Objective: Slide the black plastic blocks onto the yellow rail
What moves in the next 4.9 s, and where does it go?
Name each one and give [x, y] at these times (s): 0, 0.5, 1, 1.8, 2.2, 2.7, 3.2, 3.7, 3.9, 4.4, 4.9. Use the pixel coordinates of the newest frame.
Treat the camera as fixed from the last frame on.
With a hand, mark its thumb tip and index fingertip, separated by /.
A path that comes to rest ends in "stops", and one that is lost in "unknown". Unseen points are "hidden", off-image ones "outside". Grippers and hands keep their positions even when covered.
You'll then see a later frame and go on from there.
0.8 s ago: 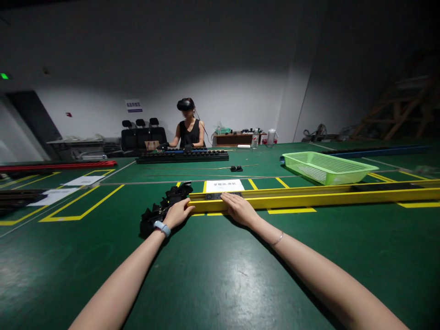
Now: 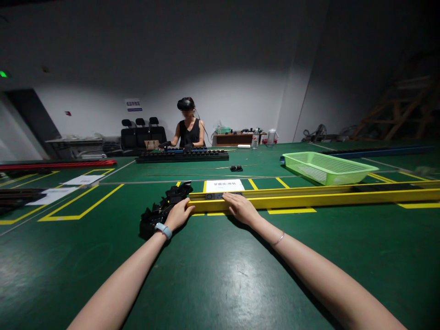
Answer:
black plastic block: [236, 194] [241, 194] [244, 195] [246, 195] [251, 195] [256, 194] [256, 194] [256, 194] [260, 194] [264, 193] [272, 193]
right hand: [232, 207]/[223, 197] [236, 207]/[229, 199] [226, 204]/[227, 204] [226, 204]/[228, 204] [230, 203]/[234, 203] [234, 203]/[237, 202] [235, 205]/[239, 204] [236, 203]/[239, 204] [237, 203]/[242, 203] [246, 199]/[246, 202] [254, 200]/[254, 202]

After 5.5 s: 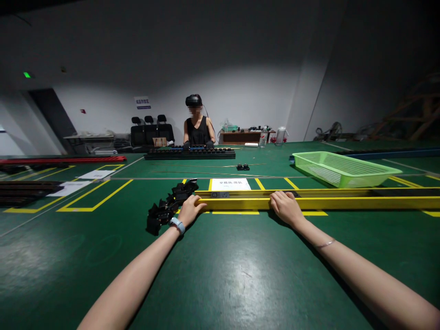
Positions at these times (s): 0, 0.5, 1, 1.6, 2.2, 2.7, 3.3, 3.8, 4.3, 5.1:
black plastic block: [290, 194] [305, 194] [316, 195] [332, 194] [348, 194] hidden hidden hidden hidden hidden
right hand: [272, 200]/[271, 201] [283, 199]/[282, 199] [295, 198]/[294, 199] [310, 198]/[311, 201] [325, 198]/[326, 202] [338, 197]/[338, 202] [345, 195]/[345, 202] unknown

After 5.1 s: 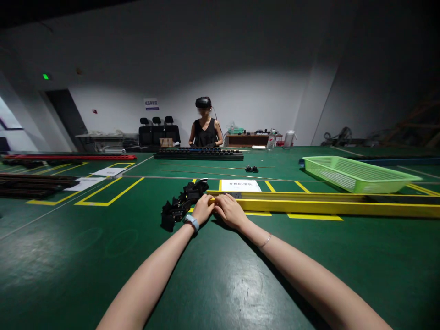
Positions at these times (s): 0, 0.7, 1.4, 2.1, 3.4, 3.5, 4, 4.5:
black plastic block: [234, 195] [234, 195] [236, 196] [240, 196] [251, 196] [252, 196] [256, 196] [260, 196]
right hand: [216, 207]/[213, 200] [218, 205]/[218, 199] [219, 205]/[220, 199] [221, 204]/[222, 198] [234, 203]/[234, 198] [235, 204]/[234, 198] [240, 204]/[240, 200] [244, 204]/[244, 199]

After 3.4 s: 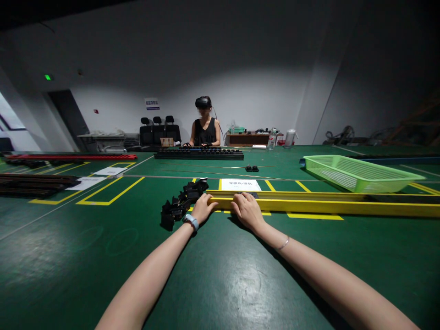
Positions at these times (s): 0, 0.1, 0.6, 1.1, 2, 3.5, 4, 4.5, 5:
black plastic block: [251, 195] [252, 195] [256, 196] [260, 195] [266, 195] [291, 197] [299, 197] [308, 197] [321, 198]
right hand: [233, 203]/[233, 197] [234, 203]/[234, 198] [239, 204]/[239, 199] [243, 204]/[243, 199] [249, 203]/[249, 197] [274, 203]/[274, 197] [282, 203]/[281, 197] [291, 202]/[291, 199] [304, 202]/[304, 198]

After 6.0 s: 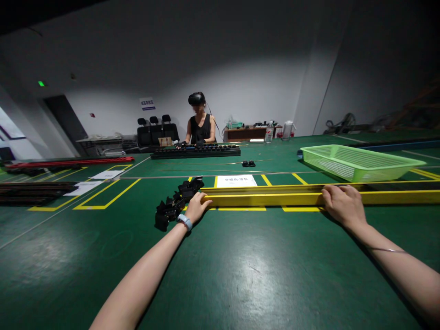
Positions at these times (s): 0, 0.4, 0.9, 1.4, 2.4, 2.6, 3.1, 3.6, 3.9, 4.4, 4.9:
long yellow rail: [321, 195] [321, 195] [322, 195] [322, 195] [324, 193] [324, 193] [325, 193] [331, 193] [334, 193] [341, 192] [345, 193]
black plastic block: [345, 190] [362, 189] hidden hidden hidden hidden hidden hidden hidden hidden hidden
black plastic block: hidden hidden hidden hidden hidden hidden [197, 192] [217, 198] [215, 196] [223, 192] [225, 194]
left hand: [211, 201]/[209, 199] [211, 201]/[209, 199] [210, 201]/[209, 199] [208, 201]/[209, 198] [192, 192]/[194, 190] [190, 197]/[190, 192] [202, 196]/[200, 194] [221, 201]/[220, 195] [218, 201]/[217, 194] [226, 197]/[223, 189] [227, 200]/[224, 191]
right hand: [325, 192]/[325, 190] [337, 192]/[336, 190] unknown

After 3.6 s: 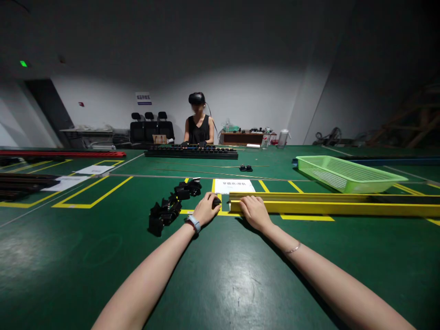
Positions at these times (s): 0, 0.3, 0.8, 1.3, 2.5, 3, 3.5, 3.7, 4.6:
long yellow rail: [332, 204] [335, 204] [342, 204] [345, 205] [343, 205] [342, 205] [343, 205] [343, 205] hidden
black plastic block: [216, 202] [213, 200] [222, 196] [224, 198] [225, 199] stops

